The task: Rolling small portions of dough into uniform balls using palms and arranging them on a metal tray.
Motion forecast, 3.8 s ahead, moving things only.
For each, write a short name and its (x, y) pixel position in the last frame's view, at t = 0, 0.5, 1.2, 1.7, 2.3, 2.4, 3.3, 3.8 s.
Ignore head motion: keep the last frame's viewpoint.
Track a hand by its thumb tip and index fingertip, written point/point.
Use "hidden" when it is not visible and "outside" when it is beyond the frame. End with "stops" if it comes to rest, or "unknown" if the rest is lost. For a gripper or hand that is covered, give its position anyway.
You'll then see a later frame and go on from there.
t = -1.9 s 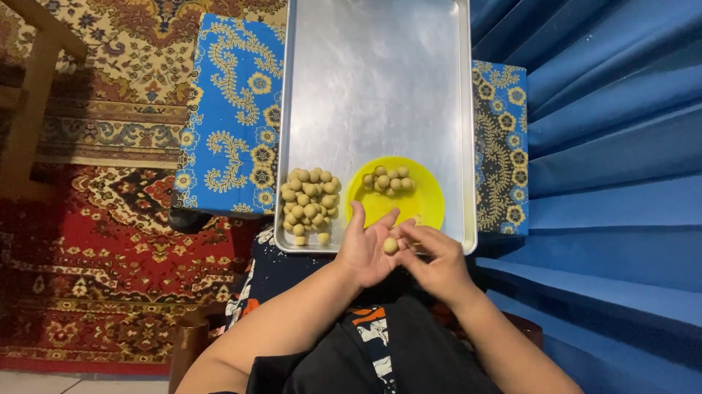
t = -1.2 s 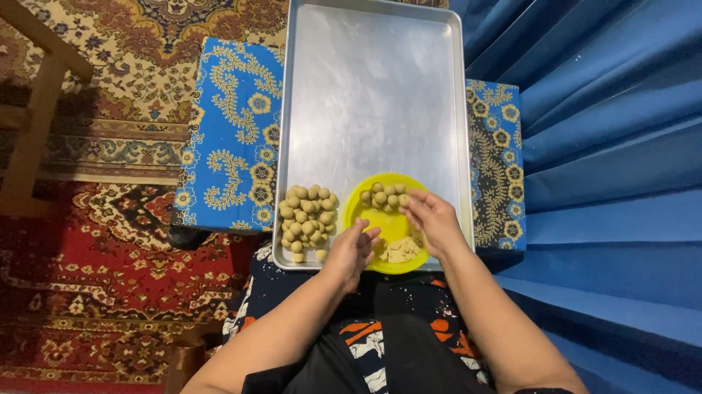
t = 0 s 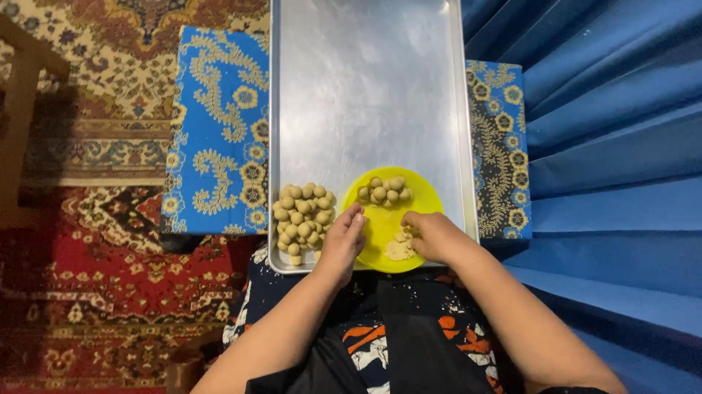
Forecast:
left hand: (360, 213)/(356, 206) (361, 215)/(356, 207) (366, 217)/(363, 212) (374, 214)/(397, 219) (370, 207)/(398, 205) (384, 215)/(413, 212) (382, 207)/(415, 209) (389, 205)/(423, 215)
right hand: (412, 242)/(404, 222) (406, 252)/(405, 239) (412, 227)/(400, 218) (385, 254)/(374, 248) (373, 249)/(382, 201) (388, 222)/(398, 187) (382, 245)/(401, 199) (372, 251)/(398, 195)

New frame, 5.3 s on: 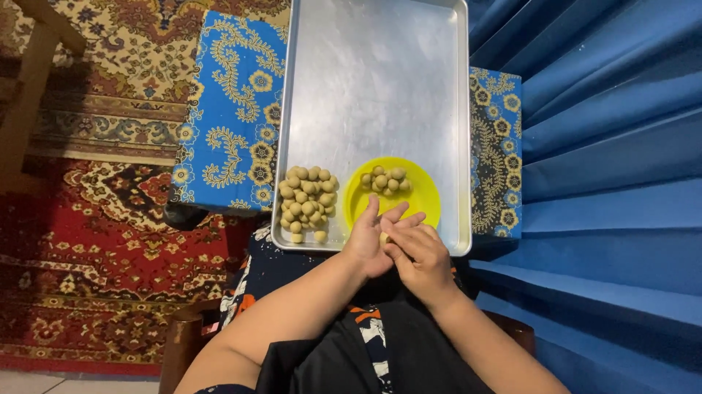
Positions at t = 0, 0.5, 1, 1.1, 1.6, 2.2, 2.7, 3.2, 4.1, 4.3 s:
left hand: (367, 196)/(403, 207) (373, 206)/(403, 213) (367, 193)/(411, 205) (379, 209)/(415, 199) (386, 193)/(427, 202) (382, 196)/(435, 214) (385, 221)/(404, 196) (372, 187)/(435, 216) (374, 218)/(426, 205) (370, 184)/(428, 206)
right hand: (381, 244)/(382, 228) (380, 252)/(376, 243) (378, 264)/(385, 205) (389, 231)/(405, 188) (360, 273)/(396, 200) (382, 224)/(421, 178) (373, 253)/(404, 193) (375, 252)/(400, 200) (370, 242)/(404, 186) (366, 265)/(392, 205)

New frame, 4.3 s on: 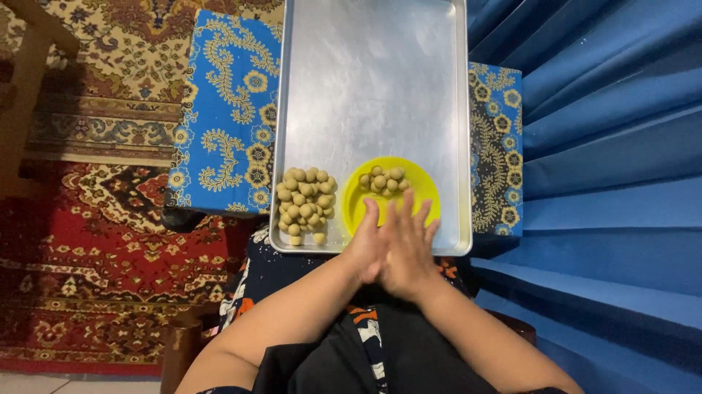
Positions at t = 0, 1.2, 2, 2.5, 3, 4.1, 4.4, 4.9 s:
left hand: (367, 183)/(428, 204) (354, 185)/(428, 203) (369, 193)/(432, 213) (370, 196)/(430, 217) (368, 187)/(431, 210) (378, 208)/(414, 207) (368, 193)/(424, 210) (365, 200)/(420, 216)
right hand: (365, 266)/(391, 204) (405, 230)/(420, 175) (376, 252)/(405, 196) (388, 230)/(415, 180) (370, 239)/(396, 183) (367, 238)/(405, 180) (384, 236)/(407, 182) (381, 235)/(408, 180)

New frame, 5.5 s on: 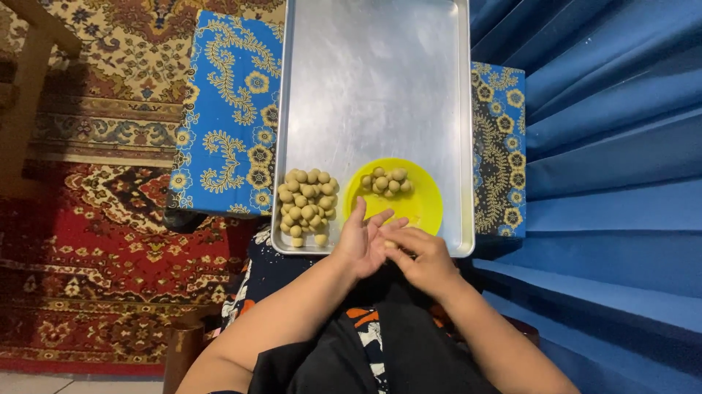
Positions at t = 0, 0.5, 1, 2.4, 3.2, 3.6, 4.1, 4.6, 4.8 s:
small tan dough ball: (391, 244) (389, 173) stops
small tan dough ball: hidden (406, 230) (407, 235) (399, 237) (383, 232) (403, 243) hidden hidden hidden
left hand: (355, 199)/(388, 213) (364, 201)/(368, 202) (359, 195)/(356, 191) (396, 204)/(409, 219) (378, 201)/(388, 198) (369, 193)/(413, 203) (386, 198)/(413, 192) (384, 210)/(408, 205) (392, 203)/(416, 203)
right hand: (384, 249)/(382, 234) (400, 190)/(410, 168) (410, 248)/(414, 224) (399, 247)/(399, 227) (414, 233)/(415, 218) (393, 230)/(406, 190) (385, 255)/(399, 194) (398, 218)/(421, 182) (386, 251)/(404, 205)

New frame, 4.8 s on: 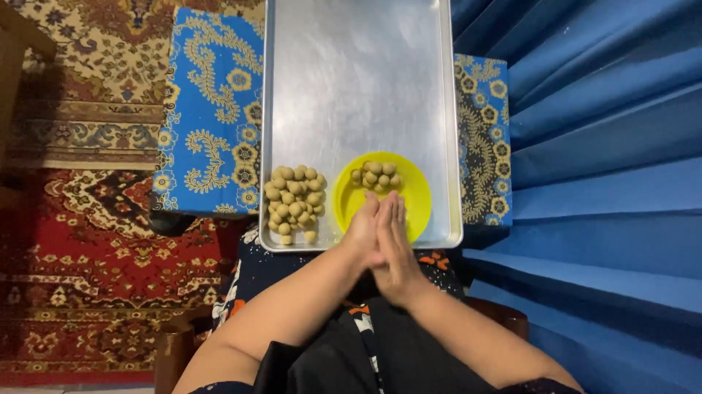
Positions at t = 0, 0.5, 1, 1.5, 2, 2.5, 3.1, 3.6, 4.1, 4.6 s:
left hand: (379, 198)/(403, 198) (387, 200)/(419, 208) (374, 268)/(406, 186) (374, 197)/(416, 214) (362, 206)/(408, 216) (373, 201)/(417, 217) (368, 183)/(424, 192) (367, 191)/(425, 210) (361, 195)/(392, 216) (373, 201)/(398, 213)
right hand: (373, 246)/(390, 200) (380, 219)/(409, 178) (374, 221)/(416, 179) (364, 277)/(392, 203) (381, 252)/(375, 236) (405, 233)/(410, 185) (364, 271)/(387, 200) (381, 234)/(403, 181) (386, 244)/(380, 236) (385, 241)/(381, 231)

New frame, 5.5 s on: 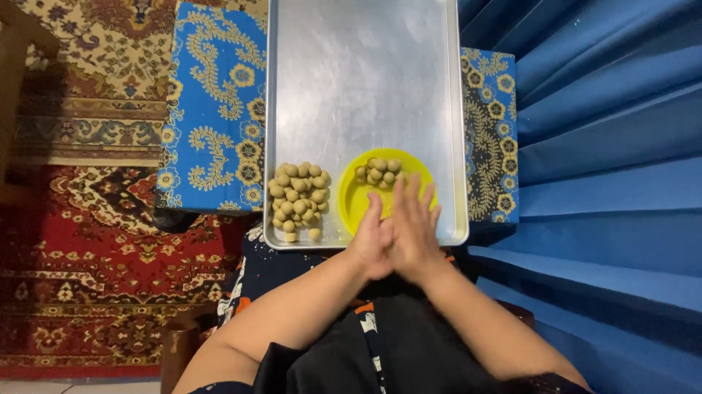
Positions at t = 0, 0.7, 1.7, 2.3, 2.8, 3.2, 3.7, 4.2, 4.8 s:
right hand: (374, 238)/(398, 185) (366, 273)/(387, 197) (374, 242)/(403, 174) (369, 269)/(384, 200) (378, 239)/(407, 183) (378, 249)/(399, 194) (391, 236)/(411, 179) (367, 255)/(378, 191) (376, 254)/(399, 193)

